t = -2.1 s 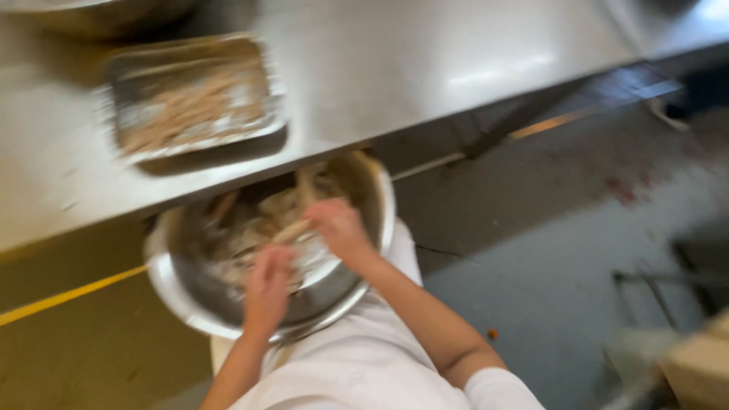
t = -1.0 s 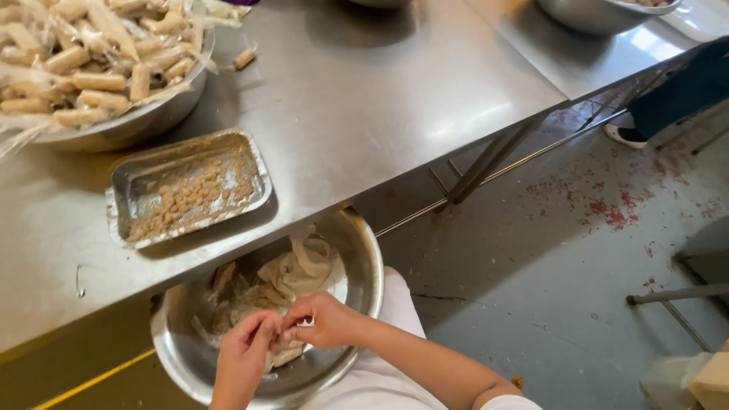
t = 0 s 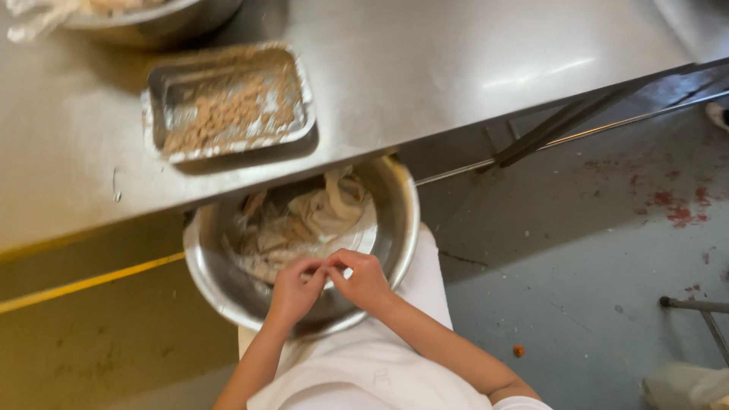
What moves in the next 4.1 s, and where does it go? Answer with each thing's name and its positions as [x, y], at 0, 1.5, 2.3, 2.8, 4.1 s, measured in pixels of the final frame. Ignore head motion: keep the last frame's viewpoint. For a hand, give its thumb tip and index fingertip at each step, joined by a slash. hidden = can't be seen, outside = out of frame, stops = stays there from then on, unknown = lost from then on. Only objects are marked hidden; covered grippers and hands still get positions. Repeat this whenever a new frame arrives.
plastic-wrapped tan food roll: hidden [340, 263] [196, 62] hidden hidden
plastic-wrapped tan food roll: hidden hidden hidden [323, 237] [364, 242]
stained white wiping cloth: [328, 210] [344, 225] [296, 213] stops
left hand: [327, 267]/[329, 263] [351, 226]/[348, 220] [231, 138]/[198, 78] [310, 227]/[319, 229] [312, 218]/[307, 215]
right hand: [331, 269]/[327, 264] [353, 234]/[351, 237] [351, 274]/[350, 270] [330, 228]/[318, 223] [361, 243]/[356, 256]

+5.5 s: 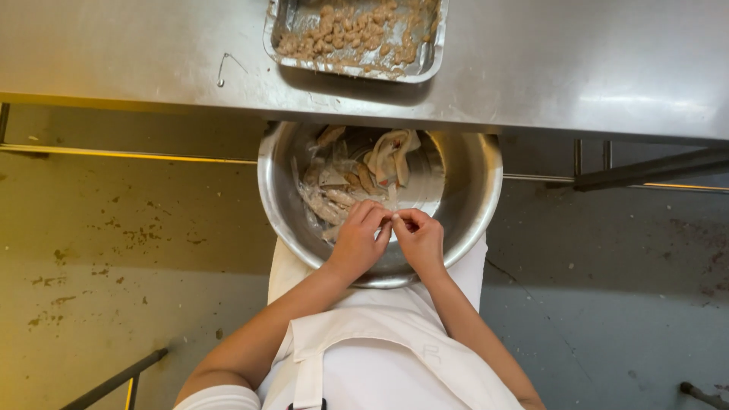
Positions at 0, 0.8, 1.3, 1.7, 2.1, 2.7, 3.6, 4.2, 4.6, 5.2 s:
plastic-wrapped tan food roll: hidden hidden [436, 229] [428, 226] [423, 196] hidden hidden hidden hidden hidden
plastic-wrapped tan food roll: hidden hidden hidden hidden hidden hidden [389, 231] [448, 211] [450, 198] [393, 203]
stained white wiping cloth: [392, 156] [392, 156] [423, 189] [432, 194] [408, 152] stops
left hand: [388, 219]/[390, 217] [405, 212]/[406, 209] [407, 194]/[408, 179] [436, 193]/[438, 188] [421, 209]/[428, 178] [374, 210]/[373, 205] [348, 172]/[357, 157] [394, 164]/[394, 164] [383, 154]/[384, 109] [395, 182]/[397, 189]
right hand: [393, 220]/[392, 219] [408, 215]/[402, 212] [440, 208]/[432, 207] [431, 213]/[427, 217] [435, 191]/[431, 182] [388, 190]/[382, 187] [387, 211]/[379, 223] [447, 212]/[438, 222] [447, 195]/[444, 199] [399, 196]/[399, 191]

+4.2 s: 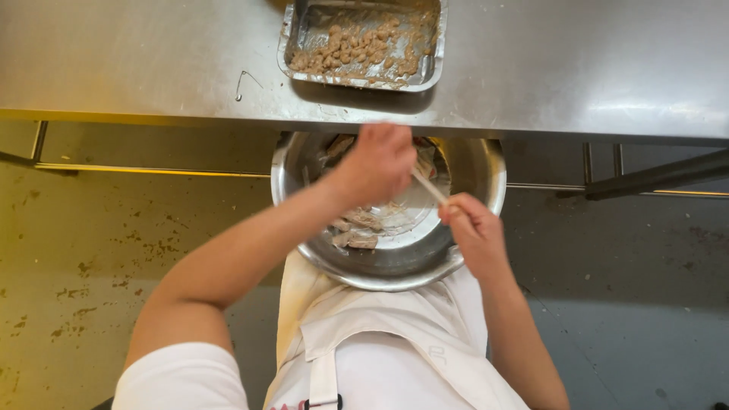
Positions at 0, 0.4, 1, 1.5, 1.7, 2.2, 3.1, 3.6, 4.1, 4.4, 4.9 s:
plastic-wrapped tan food roll: [450, 208] [451, 197] [398, 204] [400, 218] [400, 222] [431, 222] [403, 102] outside hidden hidden hidden
plastic-wrapped tan food roll: hidden hidden hidden hidden hidden hidden hidden hidden [412, 200] [394, 228] [403, 236]
stained white wiping cloth: [425, 157] [425, 157] [425, 157] [425, 157] [425, 157] [425, 157] [439, 193] [427, 176] stops
left hand: [398, 165]/[397, 165] [387, 157]/[387, 114] [398, 183]/[401, 189] [396, 216]/[395, 213] [398, 215]/[399, 210] [432, 189]/[429, 188] [444, 166]/[446, 167] [377, 66]/[375, 37] [406, 183]/[409, 188] [384, 153]/[393, 170] [355, 151]/[372, 150]
right hand: [449, 210]/[440, 219] [448, 193]/[446, 198] [404, 197]/[403, 192] [402, 214]/[402, 206] [403, 212]/[408, 204] [432, 206]/[423, 206] [454, 191]/[448, 190] [401, 226]/[397, 215] [417, 180]/[405, 172] [402, 197]/[397, 205] [399, 216]/[391, 221]

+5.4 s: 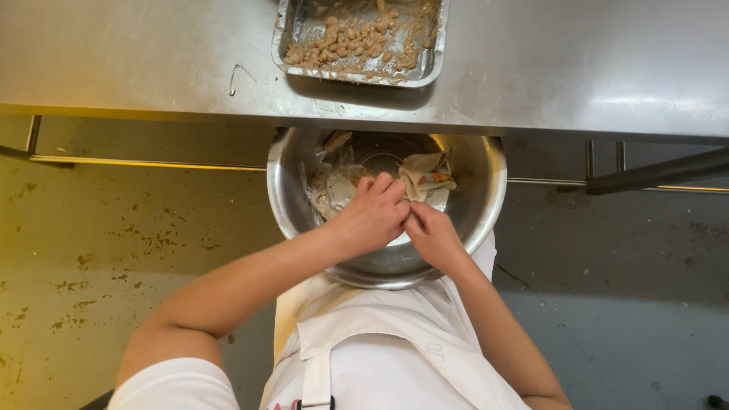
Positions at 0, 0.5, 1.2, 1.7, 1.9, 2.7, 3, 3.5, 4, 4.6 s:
plastic-wrapped tan food roll: [433, 213] [471, 187] [391, 212] [399, 200] [402, 204] [438, 219] [447, 228] [445, 222] [443, 217] hidden
stained white wiping cloth: [426, 175] [426, 175] [426, 175] [426, 175] [426, 175] [426, 175] [429, 173] [429, 203] [405, 186] [405, 186]
left hand: [400, 218]/[396, 214] [369, 98]/[369, 52] [394, 179]/[398, 192] [392, 202]/[393, 201] [397, 211]/[395, 208] [447, 195]/[451, 192] [426, 189]/[430, 177] [434, 208]/[433, 196] [432, 215]/[437, 178] [371, 84]/[370, 45]
right hand: [408, 219]/[407, 225] [469, 192]/[461, 200] [401, 189]/[400, 189] [399, 202]/[399, 198] [404, 203]/[402, 195] [446, 206]/[438, 201] [457, 210]/[448, 208] [439, 214]/[433, 212] [458, 209]/[450, 203] [379, 263]/[382, 268]

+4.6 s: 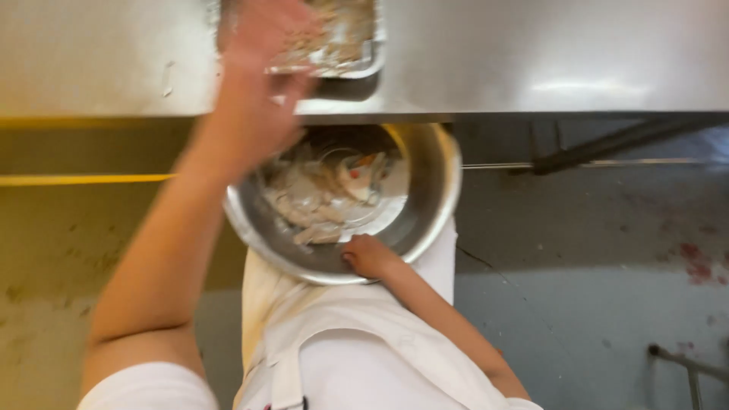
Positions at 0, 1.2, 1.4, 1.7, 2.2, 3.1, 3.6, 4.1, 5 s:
plastic-wrapped tan food roll: hidden [345, 219] [345, 222] [347, 225] [350, 229] [361, 193] [358, 202] [371, 194] [371, 195]
left hand: [307, 66]/[301, 26] [335, 200]/[335, 189] [344, 190]/[353, 193] [345, 192]/[355, 207] [205, 90]/[199, 82] [289, 162]/[297, 151] [332, 174]/[348, 176] [237, 106]/[228, 88] [323, 173]/[330, 190]
right hand: [345, 253]/[349, 257] [348, 198]/[339, 201] [340, 215]/[333, 221] [351, 207]/[338, 210] [350, 219]/[344, 230] [375, 188]/[372, 192] [376, 178]/[367, 179] [370, 194]/[360, 203] [345, 212]/[350, 217]

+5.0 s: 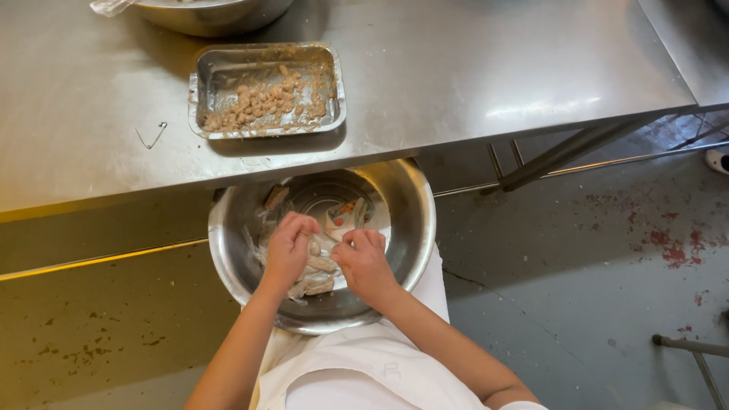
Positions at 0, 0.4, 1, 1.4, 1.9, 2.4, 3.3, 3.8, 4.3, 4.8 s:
plastic-wrapped tan food roll: [357, 235] [357, 235] [347, 243] [351, 259] [349, 257] [385, 243] [364, 219] hidden hidden hidden
plastic-wrapped tan food roll: hidden hidden hidden hidden hidden hidden hidden hidden [319, 250] [327, 235]
left hand: [311, 220]/[318, 235] [343, 235]/[351, 249] [343, 247]/[343, 238] [345, 265]/[343, 263] [347, 258]/[345, 257] [349, 233]/[348, 231] [367, 229]/[357, 200] [285, 152]/[290, 122] [313, 233]/[319, 233] [323, 216]/[337, 215]
right hand: [335, 253]/[340, 258] [360, 220]/[357, 221] [351, 239]/[348, 235] [353, 258]/[352, 251] [352, 260]/[347, 252] [385, 227]/[378, 228] [380, 215]/[373, 210] [318, 271]/[315, 260] [321, 261]/[314, 248] [334, 233]/[326, 237]

